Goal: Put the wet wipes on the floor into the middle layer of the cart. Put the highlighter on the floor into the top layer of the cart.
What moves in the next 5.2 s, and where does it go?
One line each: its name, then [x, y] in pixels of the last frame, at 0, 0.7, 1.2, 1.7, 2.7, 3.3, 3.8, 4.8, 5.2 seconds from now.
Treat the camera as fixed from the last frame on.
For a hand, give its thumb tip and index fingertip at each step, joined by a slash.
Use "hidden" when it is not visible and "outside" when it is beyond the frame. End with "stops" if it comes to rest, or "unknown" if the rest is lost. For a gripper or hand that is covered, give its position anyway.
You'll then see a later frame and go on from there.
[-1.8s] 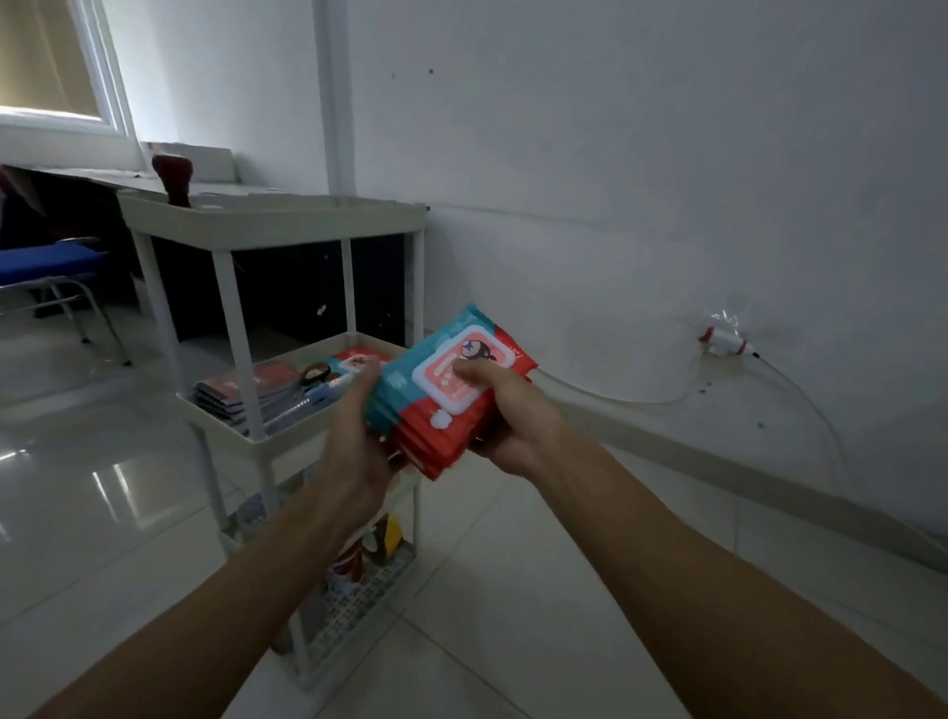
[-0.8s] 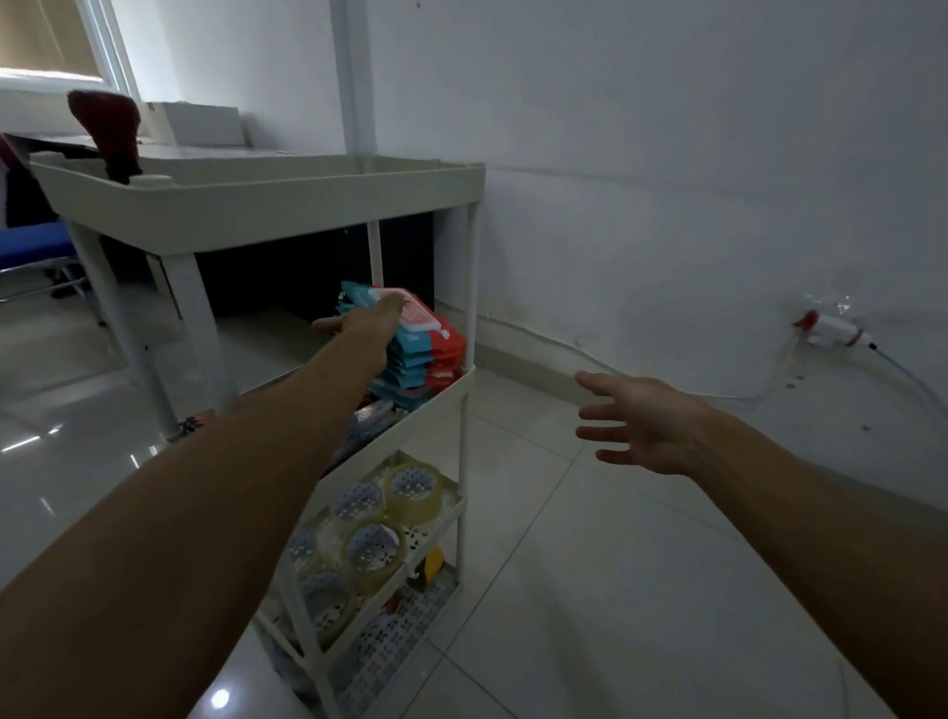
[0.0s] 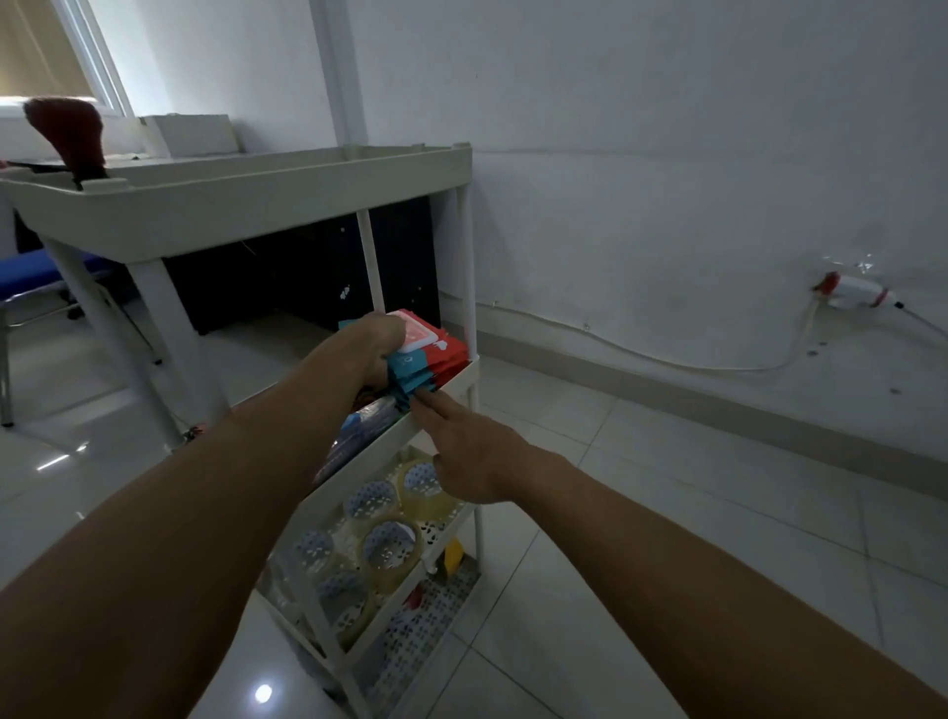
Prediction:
stack of red and teal wet wipe packs: [421, 353] [422, 344] [431, 350] [383, 349] [404, 340] stops
left hand: [407, 334]/[401, 341] [455, 379]/[371, 310] [439, 387]/[443, 327] [444, 378]/[435, 330] [707, 474]/[642, 431] outside outside outside outside
right hand: [435, 462]/[411, 394] [436, 469]/[410, 395] [434, 468]/[410, 397] [423, 467]/[408, 394] [923, 571]/[895, 458] outside outside outside outside

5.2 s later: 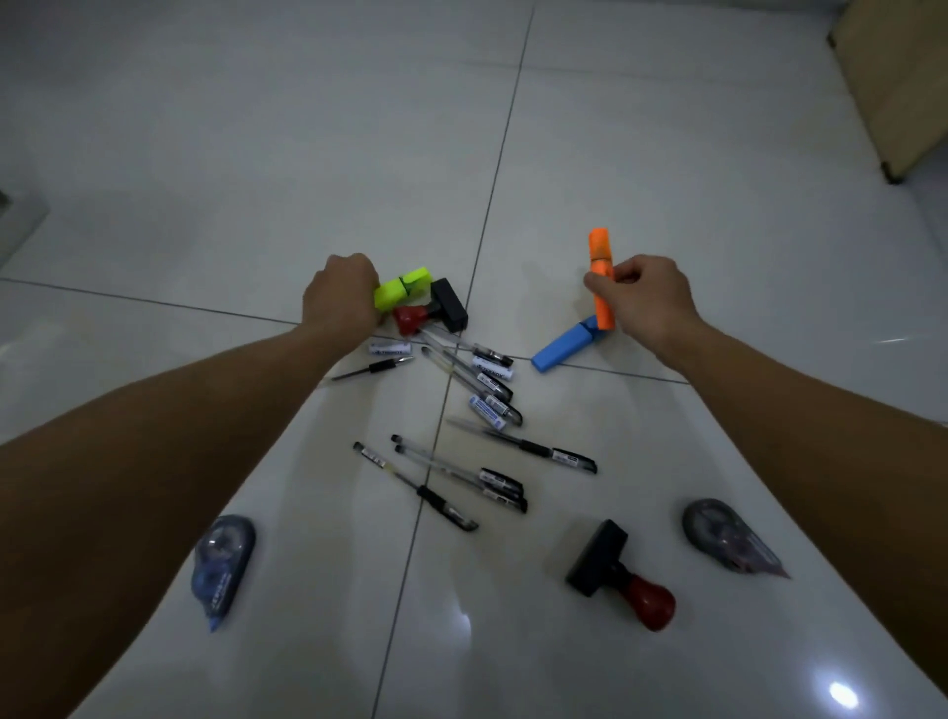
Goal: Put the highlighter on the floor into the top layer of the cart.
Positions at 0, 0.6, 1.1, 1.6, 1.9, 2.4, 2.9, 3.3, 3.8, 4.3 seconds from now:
yellow highlighter: [394, 293] [298, 246] [327, 281] [346, 281] [359, 283] [333, 299] outside hidden hidden hidden
yellow highlighter: [412, 285] [325, 249] [357, 295] [378, 313] [378, 306] [350, 297] outside hidden hidden hidden
orange highlighter: [601, 277] [581, 304] [544, 275] [513, 268] [519, 259] [470, 261] outside hidden hidden hidden
blue highlighter: [567, 344] [581, 376] [532, 288] [501, 283] [507, 272] [456, 274] outside hidden hidden hidden
left hand: [373, 313]/[369, 295] [329, 280]/[321, 274] [351, 307]/[344, 299] [347, 331]/[326, 290] [374, 323]/[335, 291] [326, 333]/[320, 326] outside/[58, 7] unknown
right hand: [589, 272]/[604, 286] [585, 334]/[610, 317] [531, 290]/[547, 317] [486, 309]/[508, 311] [490, 291]/[503, 295] [441, 294]/[448, 295] outside unknown

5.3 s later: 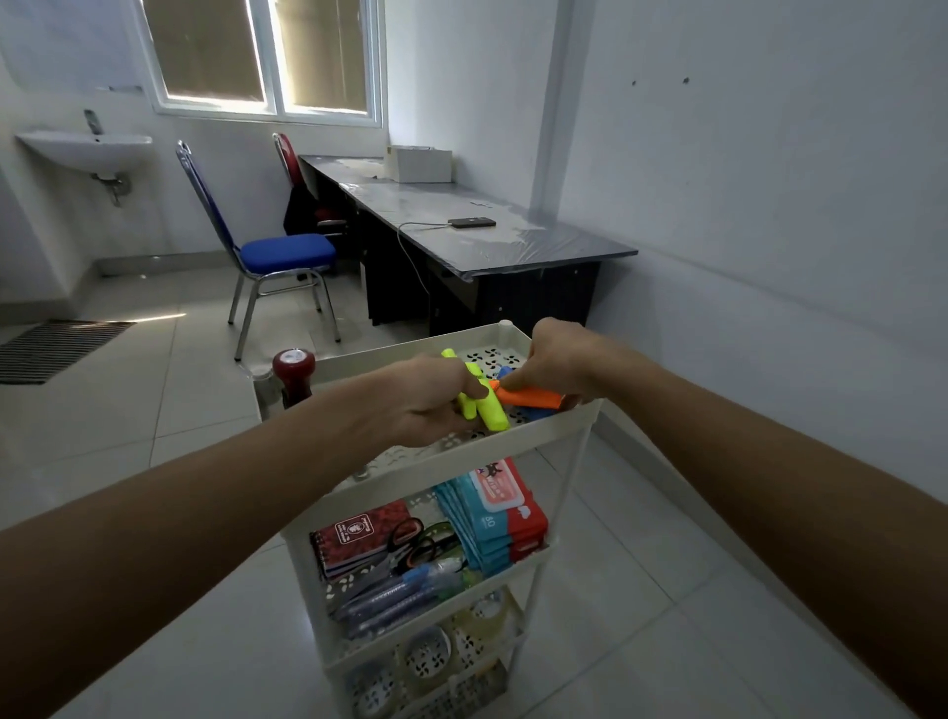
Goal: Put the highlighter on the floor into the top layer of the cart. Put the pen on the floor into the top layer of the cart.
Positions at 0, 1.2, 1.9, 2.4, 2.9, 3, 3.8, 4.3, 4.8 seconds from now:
yellow highlighter: [461, 383] hidden [460, 401] [456, 415] [456, 415] [456, 415] hidden hidden hidden
yellow highlighter: [487, 402] [455, 416] [475, 412] [473, 415] [473, 415] [473, 415] hidden hidden hidden
orange highlighter: [529, 396] [503, 377] [507, 394] [506, 396] [506, 396] [506, 396] hidden hidden hidden
blue highlighter: [508, 378] [489, 402] [489, 402] [489, 402] [489, 402] [489, 402] hidden hidden hidden
left hand: [477, 399]/[482, 385] [446, 406]/[417, 356] [466, 404]/[446, 370] [471, 376]/[467, 352] [638, 423]/[610, 398] [679, 472]/[639, 431] outside outside outside
right hand: [492, 380]/[523, 357] [490, 359]/[506, 372] [505, 384]/[502, 383] [531, 344]/[527, 349] [639, 391]/[630, 383] [680, 434]/[671, 417] outside outside outside

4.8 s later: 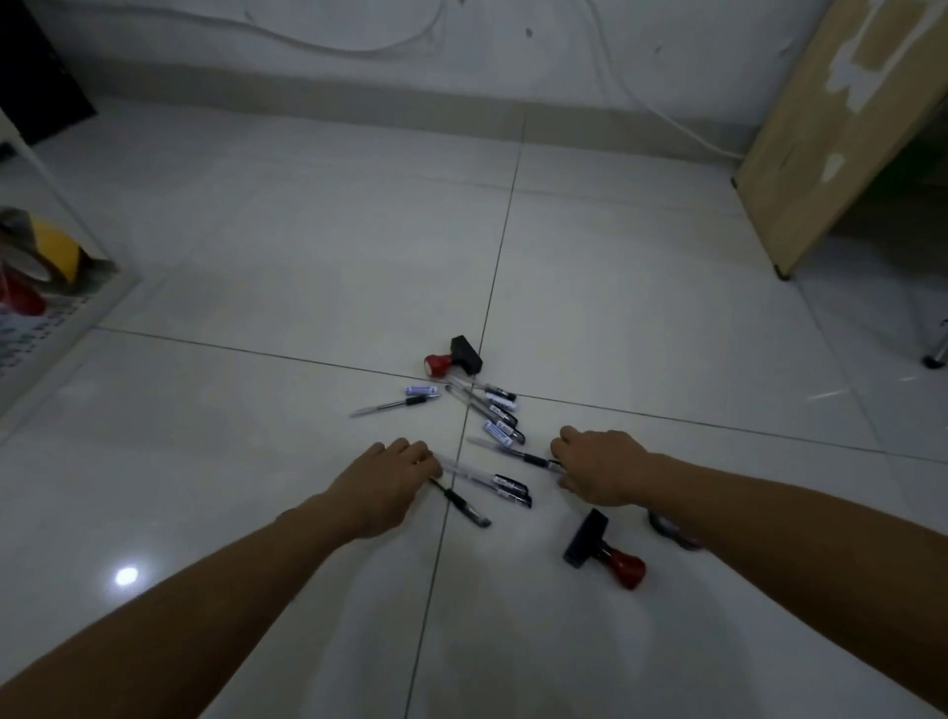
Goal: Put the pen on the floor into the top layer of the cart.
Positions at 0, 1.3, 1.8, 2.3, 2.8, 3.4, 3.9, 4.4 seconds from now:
bunch of black and clear pens: [477, 488] [491, 482] [456, 435] [453, 405] [450, 416] [411, 401] [373, 412] [383, 415]
black and clear pen: [526, 457] [568, 388] [520, 417] [491, 428] [468, 422] [426, 393] [386, 408] hidden
pair of black and clear pens: [489, 411] [489, 411] [489, 411] [489, 411] [489, 411] [489, 411] [471, 400] [488, 401]
left hand: [407, 490]/[438, 466] [459, 479]/[453, 468] [458, 448]/[467, 463] [456, 427]/[465, 421] [452, 438]/[461, 432] [423, 428]/[430, 414] [379, 467]/[393, 438] [399, 435]/[412, 432]
right hand: [559, 476]/[564, 452] [561, 359]/[545, 362] [521, 375]/[508, 366] [488, 387]/[487, 380] [480, 384]/[470, 388] [503, 401]/[517, 387] [487, 420]/[497, 400] [511, 416]/[517, 418]

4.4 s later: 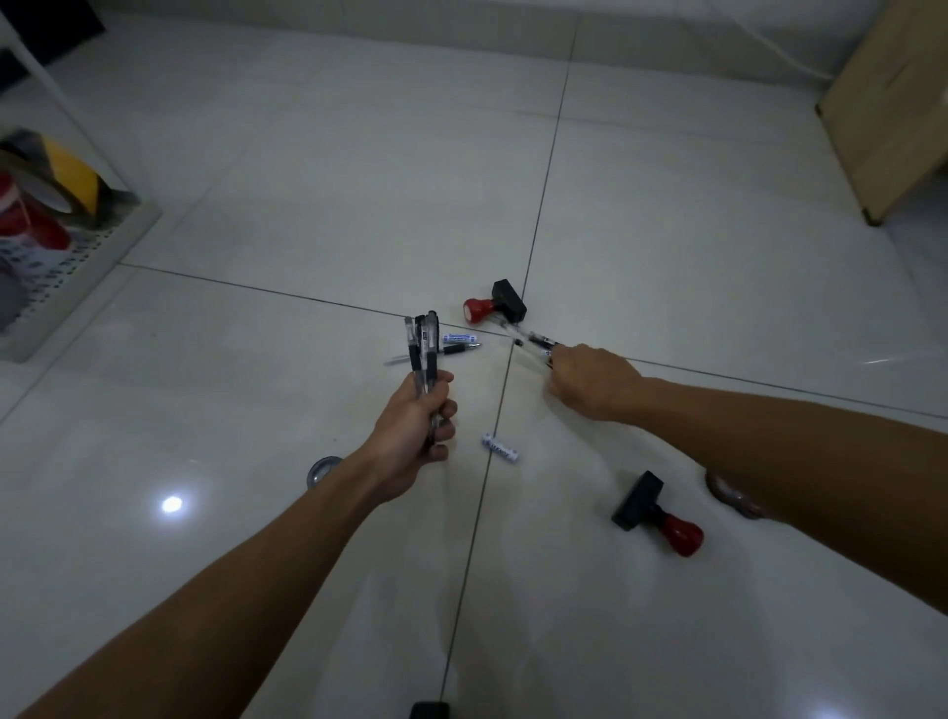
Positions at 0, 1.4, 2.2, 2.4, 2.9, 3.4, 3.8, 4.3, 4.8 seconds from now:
bunch of black and clear pens: [424, 363] [495, 433] [492, 409] [495, 408] [504, 408] [503, 375] [518, 341] [509, 322] [518, 338]
pair of black and clear pens: [535, 353] [533, 476] [526, 423] [527, 415] [526, 402] hidden hidden hidden hidden
left hand: [441, 385]/[454, 382] [515, 444]/[536, 468] [493, 442]/[505, 437] [498, 435]/[512, 431] [516, 428]/[508, 443] [526, 393]/[517, 400] [551, 375]/[532, 381] [469, 304]/[515, 326] [545, 347]/[550, 371]
right hand: [559, 370]/[563, 372] [530, 473]/[533, 475] [528, 389]/[543, 394] [504, 385]/[538, 396] [532, 359]/[533, 363] [479, 310]/[504, 337] [509, 296]/[514, 275] [516, 246]/[523, 248] [498, 269]/[502, 270]

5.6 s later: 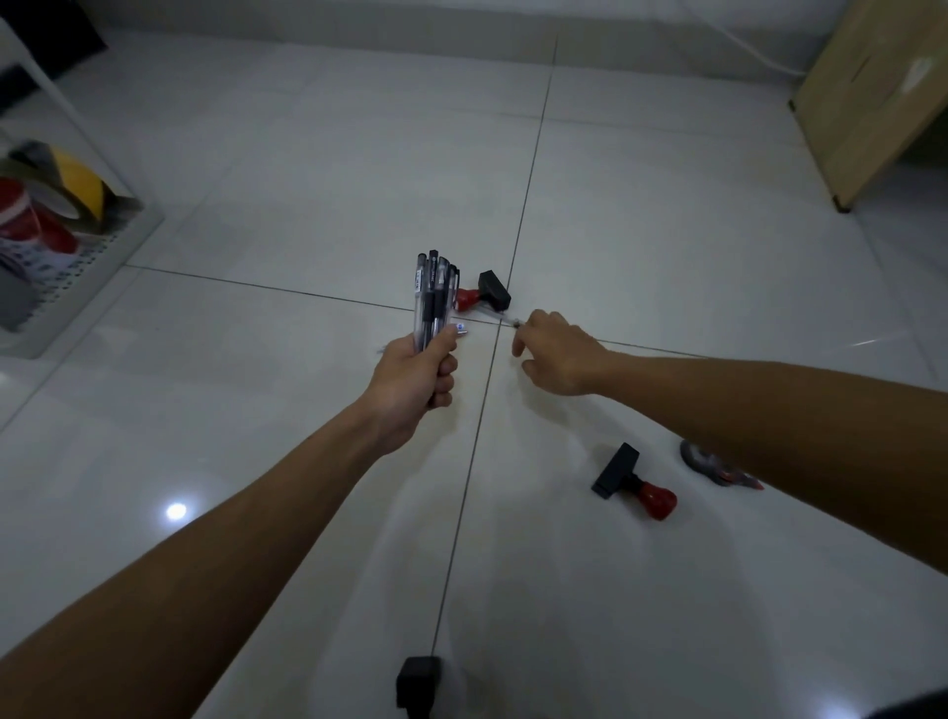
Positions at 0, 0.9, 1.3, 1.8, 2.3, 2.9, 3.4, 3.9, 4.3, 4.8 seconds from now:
bunch of black and clear pens: [432, 311] [427, 325] [446, 326] [414, 317] [413, 317] [435, 347] [373, 335] [316, 345] [322, 341] [339, 324]
black and clear pen: [512, 322] [506, 327] [502, 344] [508, 351] [487, 382] [453, 361] [387, 321] [325, 327] [334, 326] hidden
clear pen with black grip: [408, 343] [408, 343] [408, 343] [408, 343] [408, 343] [408, 343] [408, 343] [376, 340] [385, 359] [290, 342]
left hand: [454, 325]/[452, 347] [446, 342]/[443, 362] [461, 348]/[461, 370] [418, 328]/[430, 358] [428, 333]/[427, 358] [458, 385]/[429, 387] [399, 362]/[389, 377] [351, 361]/[331, 388] [358, 360]/[344, 383] [383, 356]/[357, 368]
right hand: [527, 358]/[519, 347] [531, 329]/[525, 319] [527, 368]/[516, 347] [547, 388]/[539, 374] [522, 380]/[515, 374] [465, 335]/[465, 347] [429, 308]/[427, 319] [455, 350]/[454, 331] [464, 370]/[456, 365] [384, 320]/[390, 339]

